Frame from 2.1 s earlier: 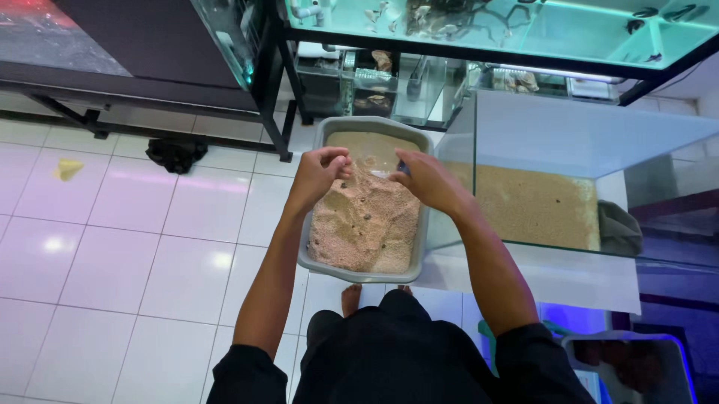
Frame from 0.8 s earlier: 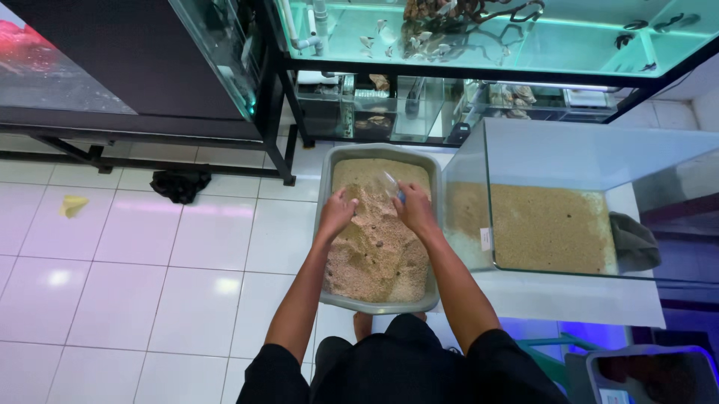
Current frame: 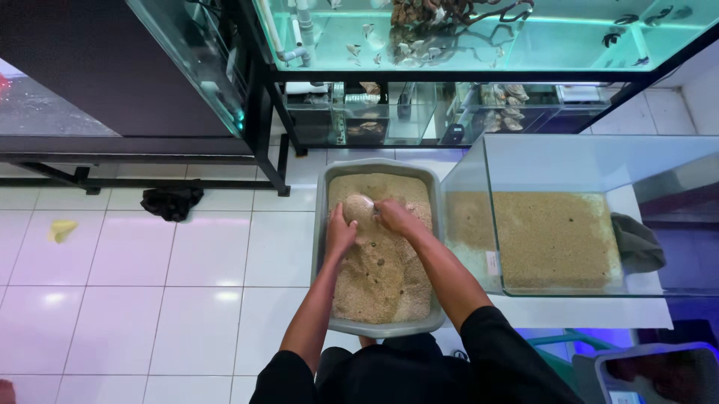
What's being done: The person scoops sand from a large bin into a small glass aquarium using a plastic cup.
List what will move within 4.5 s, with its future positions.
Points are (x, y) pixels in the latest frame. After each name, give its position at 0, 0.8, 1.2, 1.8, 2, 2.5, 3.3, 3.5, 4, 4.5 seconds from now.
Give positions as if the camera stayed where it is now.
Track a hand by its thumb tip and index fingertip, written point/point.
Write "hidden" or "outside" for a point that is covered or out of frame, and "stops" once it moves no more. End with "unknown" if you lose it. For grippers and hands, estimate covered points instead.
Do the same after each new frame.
clear plastic cup with blue end: (359, 208) (370, 228) (378, 227) (383, 225) (383, 223) (382, 218) (404, 206) (434, 197) (554, 190) (606, 185)
left hand: (359, 224)/(343, 204) (352, 220)/(353, 211) (353, 215)/(361, 215) (360, 215)/(365, 215) (360, 213)/(365, 214) (361, 208)/(364, 208) (379, 193)/(383, 193) (407, 179)/(411, 179) (536, 166)/(531, 168) (588, 167)/(577, 170)
right hand: (376, 227)/(376, 222) (389, 229)/(380, 225) (400, 224)/(390, 223) (408, 222)/(394, 223) (408, 220)/(395, 221) (408, 216)/(393, 209) (436, 207)/(418, 200) (470, 199)/(448, 193) (598, 199)/(572, 190) (646, 187)/(617, 185)

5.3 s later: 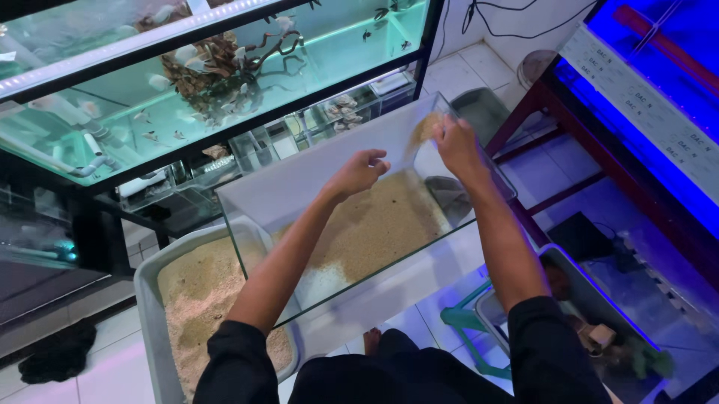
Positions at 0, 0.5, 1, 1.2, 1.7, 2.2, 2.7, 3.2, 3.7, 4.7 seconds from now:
clear plastic cup with blue end: (431, 128) (469, 154) (372, 182) (296, 208) (162, 295) (210, 298) (229, 293) (247, 282) (241, 315) (232, 310)
left hand: (383, 162)/(383, 152) (439, 180)/(441, 164) (344, 168)/(346, 157) (269, 200)/(271, 186) (145, 300)/(144, 289) (204, 321)/(197, 312) (215, 325)/(207, 316) (209, 334)/(200, 323) (223, 332)/(213, 318) (201, 312)/(209, 307)
right hand: (438, 125)/(445, 120) (464, 170)/(472, 146) (399, 174)/(384, 166) (323, 195)/(309, 191) (164, 294)/(168, 276) (221, 300)/(216, 285) (241, 301)/(234, 283) (265, 293)/(260, 280) (255, 317)/(264, 312) (253, 294)/(251, 298)

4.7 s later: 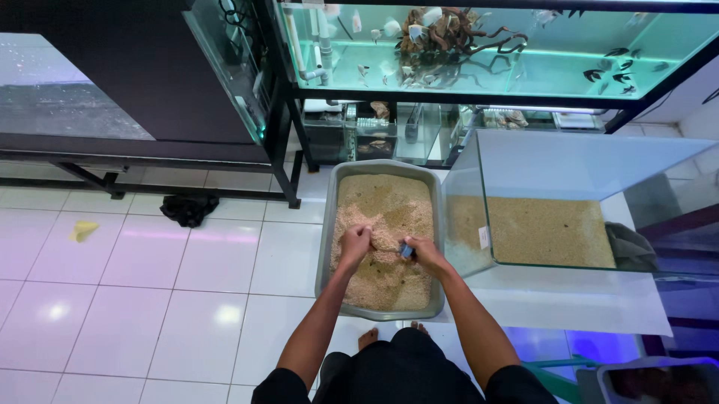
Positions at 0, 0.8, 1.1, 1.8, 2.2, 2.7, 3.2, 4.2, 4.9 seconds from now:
clear plastic cup with blue end: (386, 240) (389, 234) (393, 229) (402, 200) (463, 165) (557, 171) (618, 169) (703, 186) (489, 171)
left hand: (371, 227)/(373, 226) (373, 219)/(376, 220) (378, 216)/(382, 217) (383, 186)/(390, 188) (443, 143)/(451, 147) (538, 151)/(537, 153) (603, 168)/(598, 155) (652, 192)/(659, 176) (467, 155)/(468, 152)
right hand: (405, 236)/(399, 239) (405, 224)/(399, 231) (408, 218)/(405, 228) (424, 188)/(410, 198) (499, 156)/(472, 158) (591, 168)/(569, 167) (639, 165)/(628, 167) (715, 198)/outside (500, 179)/(498, 168)

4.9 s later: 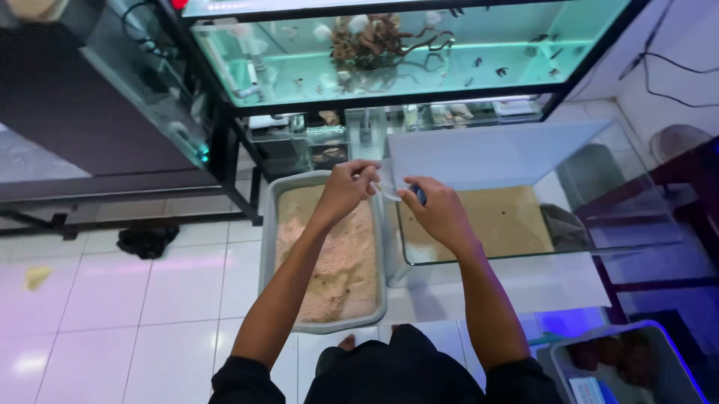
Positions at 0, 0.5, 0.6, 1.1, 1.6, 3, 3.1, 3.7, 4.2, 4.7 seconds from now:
clear plastic cup with blue end: (392, 183) (309, 232) (313, 235) (303, 223) (302, 257) (313, 250) (312, 247) (312, 239) (306, 230) (318, 233)
left hand: (373, 169)/(378, 164) (290, 231)/(290, 223) (295, 246)/(291, 239) (298, 266)/(284, 255) (294, 268)/(285, 261) (290, 254)/(296, 244) (300, 253)/(295, 242) (294, 242)/(296, 239) (288, 225)/(297, 227) (298, 227)/(307, 233)
right hand: (400, 191)/(403, 179) (315, 246)/(321, 226) (318, 251)/(323, 232) (301, 240)/(308, 224) (303, 266)/(303, 257) (323, 240)/(325, 250) (323, 237)/(323, 247) (320, 229)/(319, 233) (318, 218)/(319, 235) (330, 219)/(328, 234)

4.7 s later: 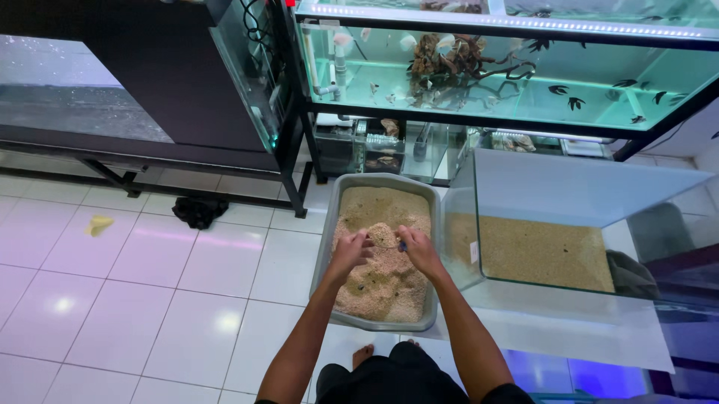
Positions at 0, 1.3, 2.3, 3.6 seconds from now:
clear plastic cup with blue end: (383, 237) (556, 206) outside (406, 199)
left hand: (365, 228)/(369, 235) (548, 182)/(545, 195) (660, 240)/(651, 243) (386, 187)/(397, 186)
right hand: (400, 226)/(393, 240) (594, 205)/(577, 197) (715, 273)/(718, 253) (417, 206)/(419, 193)

